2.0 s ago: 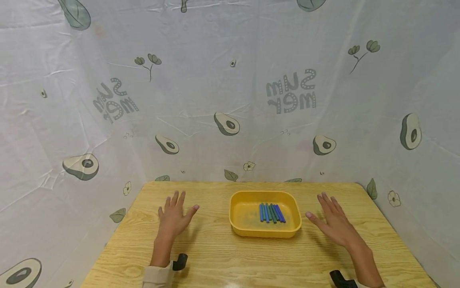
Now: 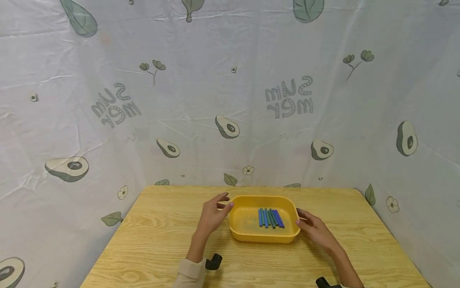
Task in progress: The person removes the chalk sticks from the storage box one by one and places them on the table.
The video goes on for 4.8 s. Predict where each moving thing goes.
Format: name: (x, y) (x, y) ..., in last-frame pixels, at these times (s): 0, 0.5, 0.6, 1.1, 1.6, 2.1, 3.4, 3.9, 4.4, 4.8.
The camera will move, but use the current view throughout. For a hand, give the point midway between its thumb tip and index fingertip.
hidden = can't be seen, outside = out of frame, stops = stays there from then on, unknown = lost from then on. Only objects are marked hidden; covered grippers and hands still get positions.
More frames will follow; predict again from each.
light blue chalk stick: (260, 218) (260, 218) (260, 218) (260, 218) (260, 218) (260, 218) (260, 217) (258, 213) (250, 206) (237, 201)
left hand: (236, 198) (248, 200) (250, 201) (258, 205) (263, 207) (264, 210) (266, 215) (264, 210) (255, 203) (243, 198)

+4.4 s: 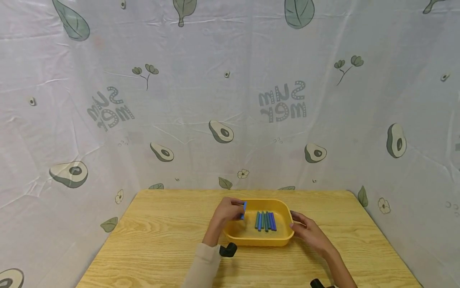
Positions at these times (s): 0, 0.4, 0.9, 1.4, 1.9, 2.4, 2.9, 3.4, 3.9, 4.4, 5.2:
light blue chalk stick: (244, 210) (231, 205) (217, 207) (210, 215) (211, 224) stops
left hand: (250, 207) (237, 202) (223, 205) (215, 213) (215, 221) (216, 221) (216, 221) (213, 215) (217, 208) (230, 204) (250, 206)

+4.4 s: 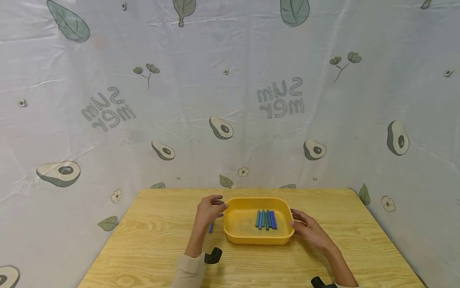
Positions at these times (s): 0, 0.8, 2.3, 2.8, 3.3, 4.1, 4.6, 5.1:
green chalk stick: (257, 218) (257, 218) (259, 220) (258, 219) (258, 216) (243, 206) (224, 206) (212, 210)
left hand: (230, 201) (250, 203) (264, 216) (264, 216) (263, 213) (248, 202) (229, 203) (217, 208)

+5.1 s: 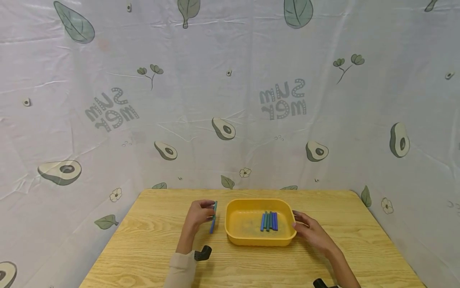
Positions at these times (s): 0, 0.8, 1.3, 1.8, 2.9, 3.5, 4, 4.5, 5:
green chalk stick: (215, 210) (209, 220) (210, 222) stops
left hand: (220, 208) (213, 216) (214, 218) (214, 219) (225, 200) (240, 199) (253, 202) (261, 205) (267, 213)

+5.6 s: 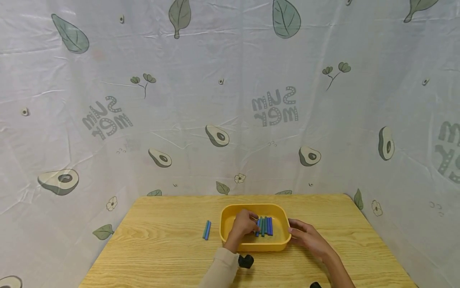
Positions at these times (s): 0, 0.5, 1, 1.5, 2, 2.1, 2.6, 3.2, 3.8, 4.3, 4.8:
light blue chalk stick: (257, 228) (257, 229) (257, 228) (254, 221) (245, 212) (243, 211) (228, 209) (216, 213) (206, 218) (203, 223) (203, 228)
left hand: (264, 224) (262, 226) (262, 226) (259, 218) (250, 210) (247, 208) (232, 206) (220, 210) (210, 215) (207, 220) (206, 225)

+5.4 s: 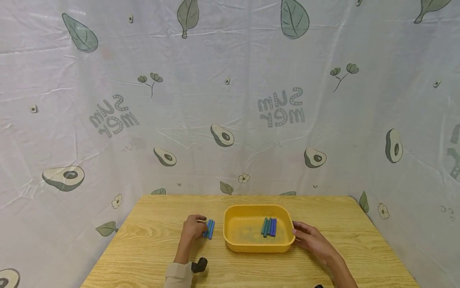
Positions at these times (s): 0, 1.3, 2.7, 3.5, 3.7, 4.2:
left hand: (210, 223) (226, 207) (254, 207) (267, 215) (269, 217) (270, 223)

